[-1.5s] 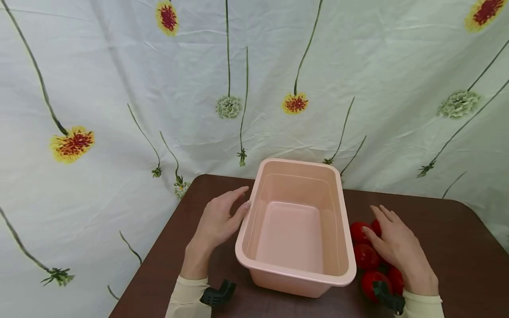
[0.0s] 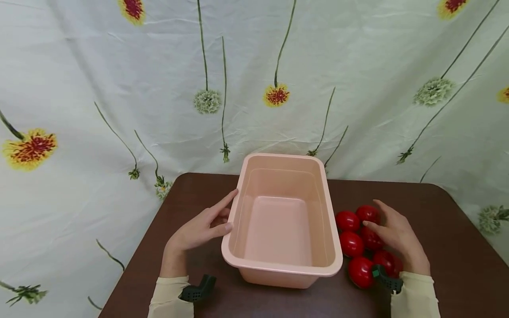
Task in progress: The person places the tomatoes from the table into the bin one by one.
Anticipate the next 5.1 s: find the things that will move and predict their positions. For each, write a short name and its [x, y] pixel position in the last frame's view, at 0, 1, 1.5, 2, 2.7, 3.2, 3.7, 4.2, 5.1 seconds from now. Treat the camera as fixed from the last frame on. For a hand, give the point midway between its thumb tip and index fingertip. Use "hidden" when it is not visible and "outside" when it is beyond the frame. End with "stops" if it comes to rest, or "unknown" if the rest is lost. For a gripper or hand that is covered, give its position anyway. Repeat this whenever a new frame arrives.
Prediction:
red tomato: [367, 215] [367, 215] [368, 215] [362, 213] [362, 212] [347, 201] [347, 201] [342, 197] [358, 193]
right hand: [358, 212] [361, 212] [360, 211] [358, 212] [357, 210] [361, 210] [341, 192] [332, 197] [350, 187]

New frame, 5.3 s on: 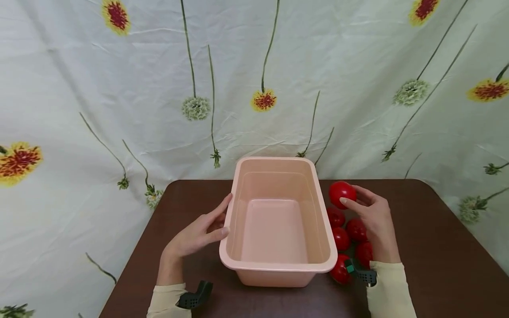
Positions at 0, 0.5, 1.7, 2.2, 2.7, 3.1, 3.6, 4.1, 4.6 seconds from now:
red tomato: [342, 194] [342, 191] [313, 199] [307, 249] stops
right hand: [337, 190] [338, 187] [306, 196] [302, 198] [324, 190] [328, 197] [323, 207] [323, 209] [322, 214]

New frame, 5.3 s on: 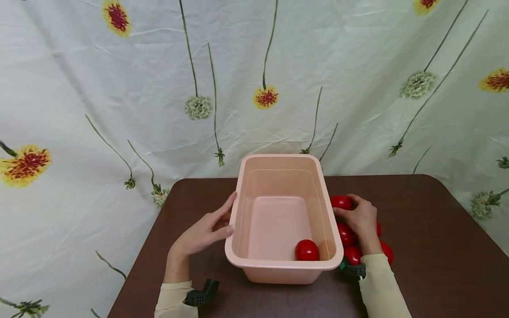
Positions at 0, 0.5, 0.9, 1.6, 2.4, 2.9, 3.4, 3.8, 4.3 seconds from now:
red tomato: [341, 205] [344, 197] [346, 192] [347, 185] [329, 189] [317, 196] [311, 200] [288, 204] [288, 204]
right hand: [331, 201] [337, 192] [338, 186] [342, 180] [322, 184] [308, 190] [302, 195] [305, 193] [355, 187]

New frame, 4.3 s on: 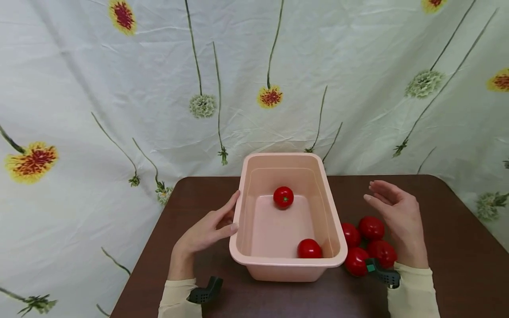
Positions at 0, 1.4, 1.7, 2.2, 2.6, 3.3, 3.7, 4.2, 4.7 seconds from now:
red tomato: [371, 229] [370, 227] [370, 227] [368, 224] [362, 210] [362, 198] [356, 196] [349, 198] [331, 203]
right hand: [359, 186] [361, 222] [361, 224] [360, 219] [354, 203] [354, 191] [347, 189] [338, 192] [322, 197]

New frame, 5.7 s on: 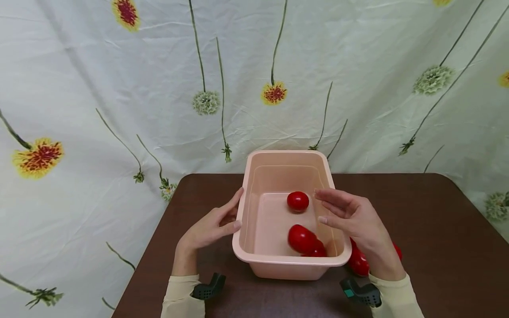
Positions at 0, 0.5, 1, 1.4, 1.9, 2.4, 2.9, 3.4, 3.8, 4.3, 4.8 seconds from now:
red tomato: [355, 234] [355, 234] [355, 234] [355, 234] [353, 231] [353, 230] [352, 228] [351, 216] [354, 205] [360, 196] [362, 193]
right hand: [308, 201] [337, 189] [337, 212] [335, 221] [336, 227] [338, 229] [334, 227] [338, 210] [344, 197] [353, 187] [355, 185]

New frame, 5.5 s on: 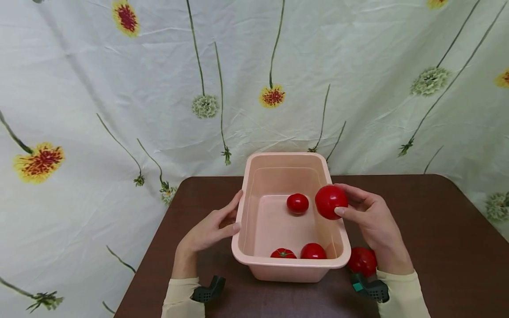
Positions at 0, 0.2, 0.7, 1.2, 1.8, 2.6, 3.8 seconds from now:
red tomato: [332, 201] [325, 203] [318, 207] [274, 203] stops
red tomato: [383, 254] [383, 254] [383, 254] [383, 254] [383, 254] [383, 254] [374, 236]
right hand: [324, 195] [320, 197] [309, 200] [310, 200] [346, 203] [378, 240] [363, 231]

